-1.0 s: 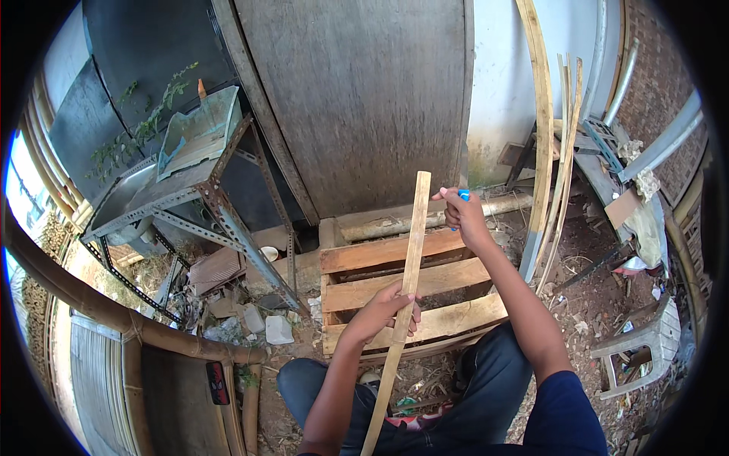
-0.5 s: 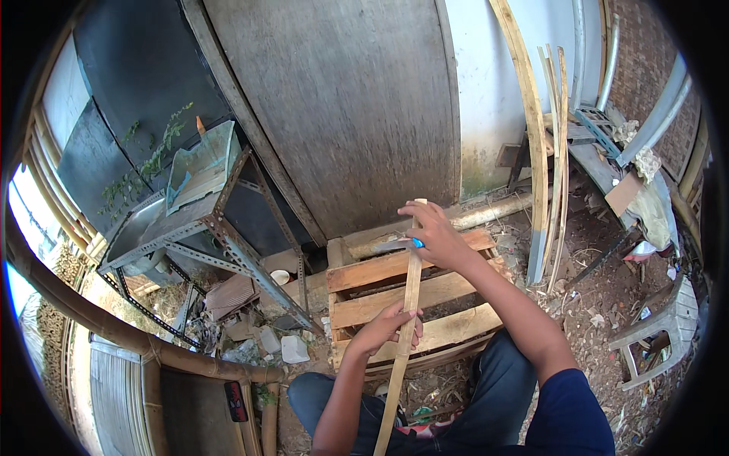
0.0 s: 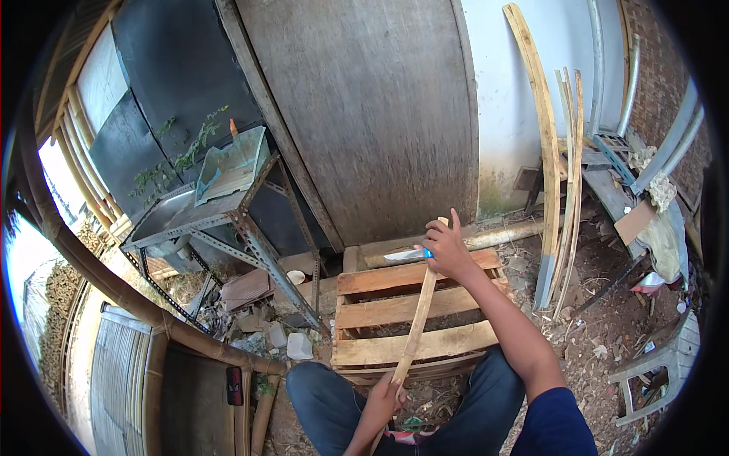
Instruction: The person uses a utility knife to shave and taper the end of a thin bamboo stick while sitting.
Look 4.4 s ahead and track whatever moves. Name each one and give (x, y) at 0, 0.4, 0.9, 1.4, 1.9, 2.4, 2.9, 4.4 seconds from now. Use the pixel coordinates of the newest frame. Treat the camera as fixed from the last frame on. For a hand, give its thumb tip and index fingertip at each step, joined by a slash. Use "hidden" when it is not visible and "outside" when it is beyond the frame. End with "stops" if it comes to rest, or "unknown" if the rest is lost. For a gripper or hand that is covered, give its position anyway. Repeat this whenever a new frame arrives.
thin bamboo stick: (413, 336) (381, 346) (422, 351) (416, 365) (420, 332) (358, 206) (420, 159) (462, 270)
blue-handled knife: (417, 254) (419, 275) (484, 232) (484, 226) (522, 222) (498, 235) (471, 263) (462, 285)
left hand: (398, 380)/(403, 377) (390, 353)/(392, 349) (408, 379)/(414, 380) (421, 379)/(420, 370) (321, 396)/(323, 390) (313, 275)/(303, 258) (414, 320)/(408, 310) (419, 385)/(406, 394)
right hand: (422, 251)/(428, 250) (418, 267)/(429, 267) (475, 225)/(481, 225) (480, 228)/(480, 221) (520, 225)/(526, 227) (496, 241)/(503, 245) (452, 241)/(457, 251) (454, 268)/(453, 281)

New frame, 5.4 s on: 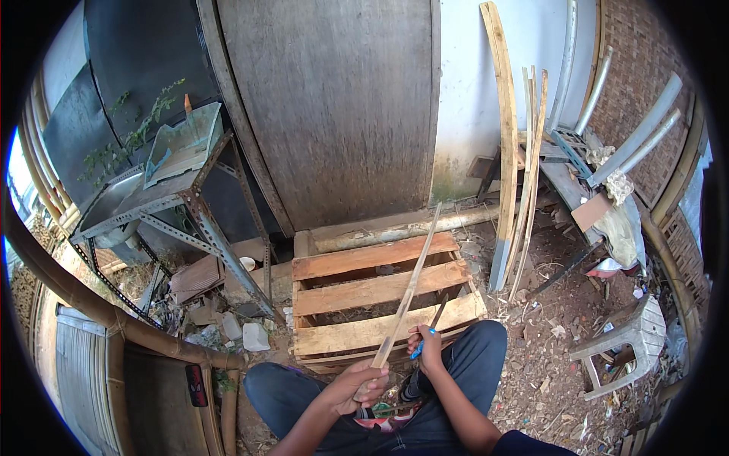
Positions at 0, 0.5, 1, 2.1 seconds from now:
thin bamboo stick: (411, 287) (395, 292) (393, 300) (395, 302)
blue-handled knife: (432, 328) (418, 336) (399, 350) (414, 341)
left hand: (387, 368)/(386, 372) (371, 344)/(382, 360) (387, 363)/(389, 364) (382, 368)/(381, 367)
right hand: (421, 323)/(412, 331) (409, 343)/(409, 353) (390, 358)/(398, 362) (400, 347)/(407, 354)

